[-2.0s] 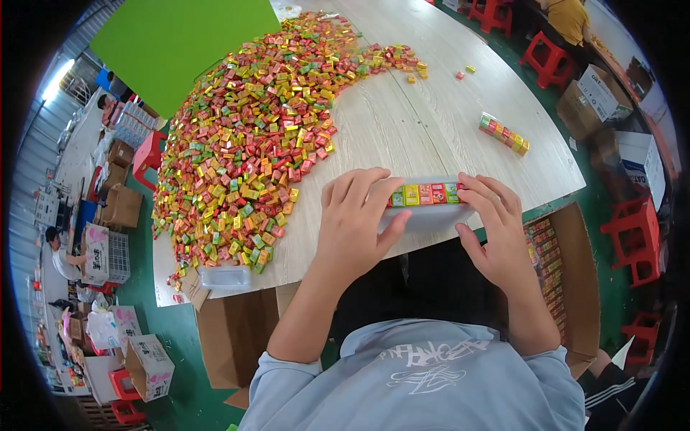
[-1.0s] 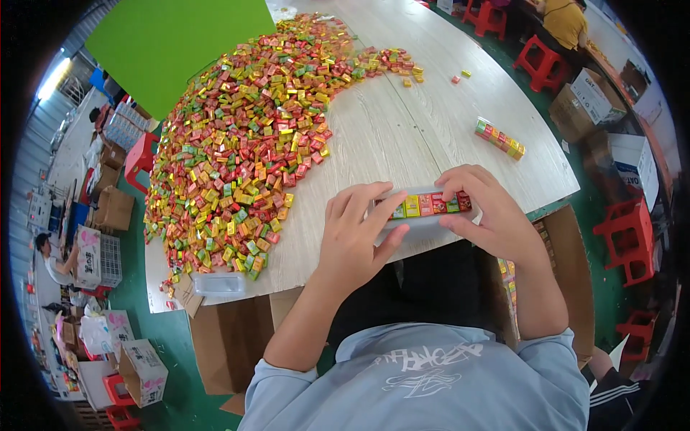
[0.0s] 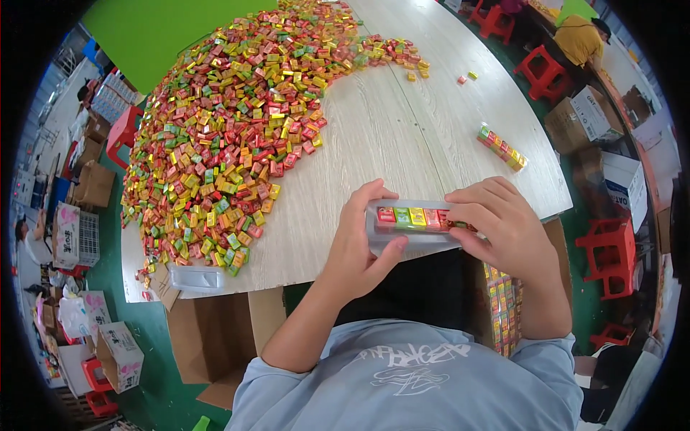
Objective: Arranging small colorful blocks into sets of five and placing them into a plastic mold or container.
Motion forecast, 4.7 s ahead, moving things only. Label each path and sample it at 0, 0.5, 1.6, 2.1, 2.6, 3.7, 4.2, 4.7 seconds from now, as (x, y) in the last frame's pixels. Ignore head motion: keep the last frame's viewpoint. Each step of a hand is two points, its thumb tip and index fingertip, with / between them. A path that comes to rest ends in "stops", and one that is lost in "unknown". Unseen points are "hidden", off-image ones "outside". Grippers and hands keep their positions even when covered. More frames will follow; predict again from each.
block pack with red ends: (423, 219) (419, 221) (502, 151) hidden hidden (505, 145) stops
left hand: (399, 240)/(377, 181) (399, 244)/(377, 187) (338, 275)/(334, 234) (347, 268)/(352, 244) (354, 273)/(358, 249) (356, 269)/(359, 248) (359, 264)/(362, 245) (354, 263)/(358, 247)
right hand: (452, 235)/(456, 217) (462, 233)/(448, 211) (512, 168)/(513, 154) (421, 83)/(423, 67) (406, 78)/(417, 64) (413, 123)/(420, 96) (381, 93)/(377, 78) (388, 91)/(385, 78)

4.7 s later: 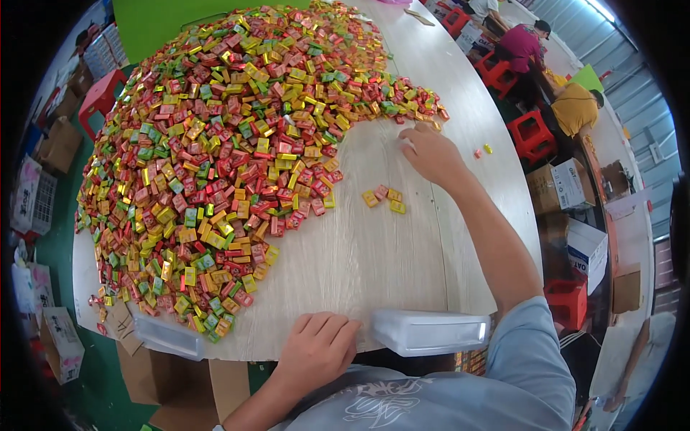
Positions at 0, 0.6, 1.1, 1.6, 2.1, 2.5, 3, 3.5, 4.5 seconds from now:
block pack with orange and yellow ends: hidden hidden hidden hidden (394, 197) (382, 204) (379, 208) (383, 207) (394, 200)
left hand: (348, 338)/(356, 325) (346, 340)/(353, 326) (349, 337)/(355, 325) (343, 332)/(350, 317) (375, 208)/(377, 183) (371, 206)/(369, 186) (374, 216)/(361, 199) (377, 222)/(372, 195) (378, 220)/(376, 195)
right hand: (406, 147)/(405, 131) (404, 125)/(406, 119) (409, 133)/(406, 126) (430, 170)/(424, 165) (413, 190)/(398, 178) (405, 202)/(389, 194) (399, 202)/(386, 197) (404, 228)/(401, 217) (416, 206)/(410, 190)

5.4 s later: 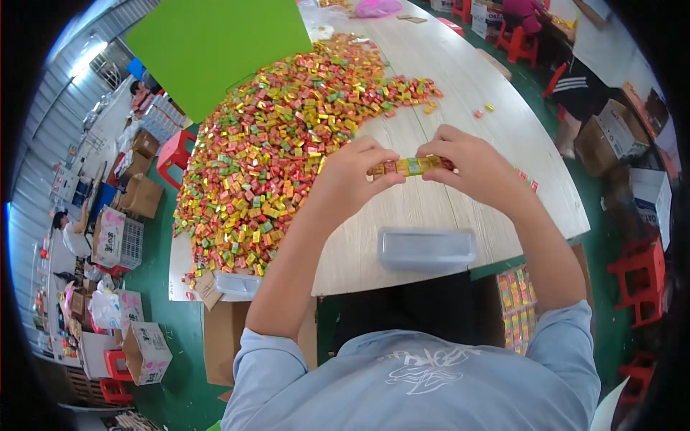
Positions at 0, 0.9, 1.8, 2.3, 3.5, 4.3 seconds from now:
block pack with orange and yellow ends: (411, 166) (434, 237) (427, 241) (432, 241) (430, 244) (437, 246)
small yellow block: (433, 163) (455, 240) (454, 243) (492, 227) (466, 246) (474, 244)
left hand: (401, 184)/(394, 163) (412, 260)/(412, 229) (396, 264)/(398, 235) (433, 278)/(444, 245) (407, 262)/(404, 223) (416, 259)/(407, 222)
right hand: (430, 179)/(425, 160) (458, 249)/(456, 227) (460, 245)/(462, 229) (489, 239)/(498, 229) (454, 262)/(457, 242) (463, 278)/(481, 250)

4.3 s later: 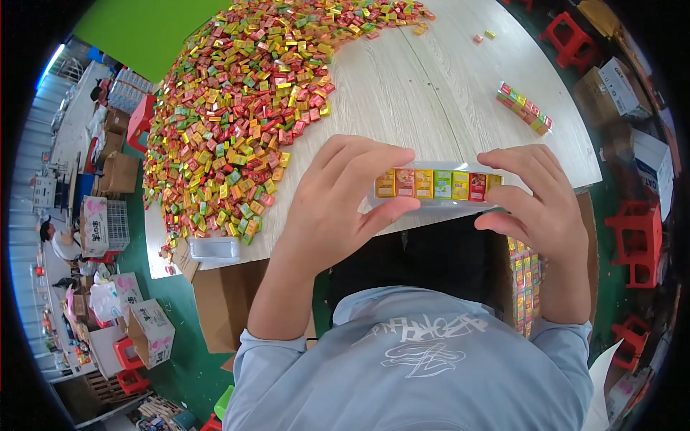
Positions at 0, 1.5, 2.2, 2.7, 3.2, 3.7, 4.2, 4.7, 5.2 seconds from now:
block pack with orange and yellow ends: (440, 185) (509, 91) (529, 102) stops
handful of loose colorful blocks: hidden (276, 54) (404, 107) (399, 111) (381, 98) stops
left hand: (417, 206)/(404, 156) (311, 59)/(276, 40) (414, 115)/(406, 76) (407, 157)/(408, 124) (384, 152)/(388, 130) (386, 165)/(394, 160) (380, 168)/(390, 158) (363, 149)/(368, 133) (362, 158)/(361, 136)
right hand: (477, 229)/(500, 195) (487, 88)/(486, 80) (450, 109)/(447, 98) (444, 99)/(431, 88) (449, 128)/(439, 118) (436, 156)/(425, 142) (431, 147)/(420, 131) (433, 126)/(428, 114) (423, 119)/(410, 109)

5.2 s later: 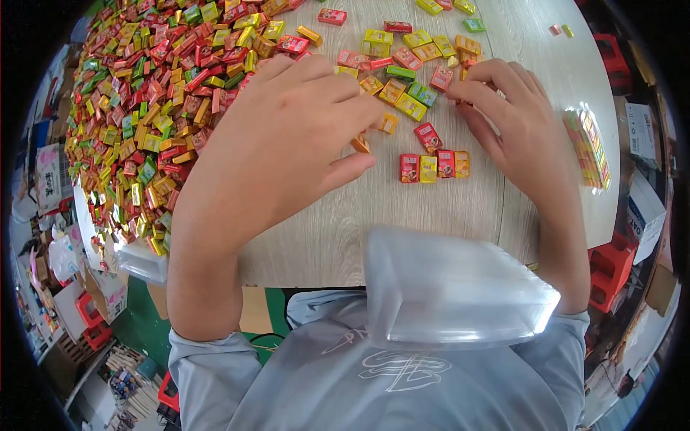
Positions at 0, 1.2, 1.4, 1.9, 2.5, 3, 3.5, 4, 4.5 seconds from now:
block pack with orange and green ends: (436, 166) (436, 166) (436, 166) (436, 166) (443, 163) (438, 158) (447, 133) (426, 144) (459, 115)
left hand: (358, 157)/(365, 119) (395, 147)/(386, 115) (394, 139)/(388, 111) (380, 142)/(380, 120) (402, 189)/(419, 148) (403, 178)/(421, 153) (408, 150)/(428, 111) (397, 159)/(408, 127) (416, 143)/(443, 98)
right hand: (468, 113)/(456, 93) (448, 119)/(426, 107) (437, 125)/(421, 106) (457, 122)/(454, 107) (462, 183)/(464, 147) (452, 175)/(451, 143) (469, 153)/(472, 114) (442, 163)/(442, 132) (477, 145)/(487, 108)

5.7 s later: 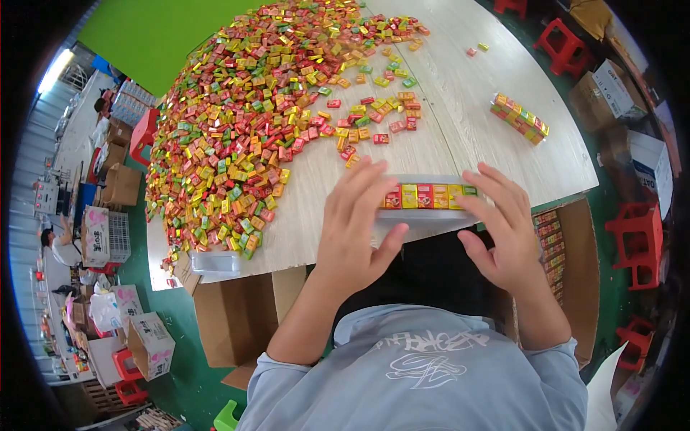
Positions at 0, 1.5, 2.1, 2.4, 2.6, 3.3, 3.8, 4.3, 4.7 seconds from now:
block pack with orange and green ends: (425, 196) (429, 195) (527, 91) (521, 112) (519, 111) (516, 108) (518, 109) stops
left hand: (402, 223)/(391, 176) (428, 230)/(372, 168) (418, 228)/(363, 168) (416, 228)/(368, 174) (413, 229)/(365, 177) (414, 231)/(362, 178) (411, 236)/(367, 178) (362, 144)/(357, 133) (383, 160)/(380, 150)
right hand: (466, 225)/(462, 196) (436, 213)/(437, 189) (530, 98)/(532, 93) (525, 116)/(529, 108) (518, 119)/(522, 105) (516, 121)/(523, 106) (516, 118)/(524, 105) (420, 132)/(415, 121) (416, 143)/(409, 127)

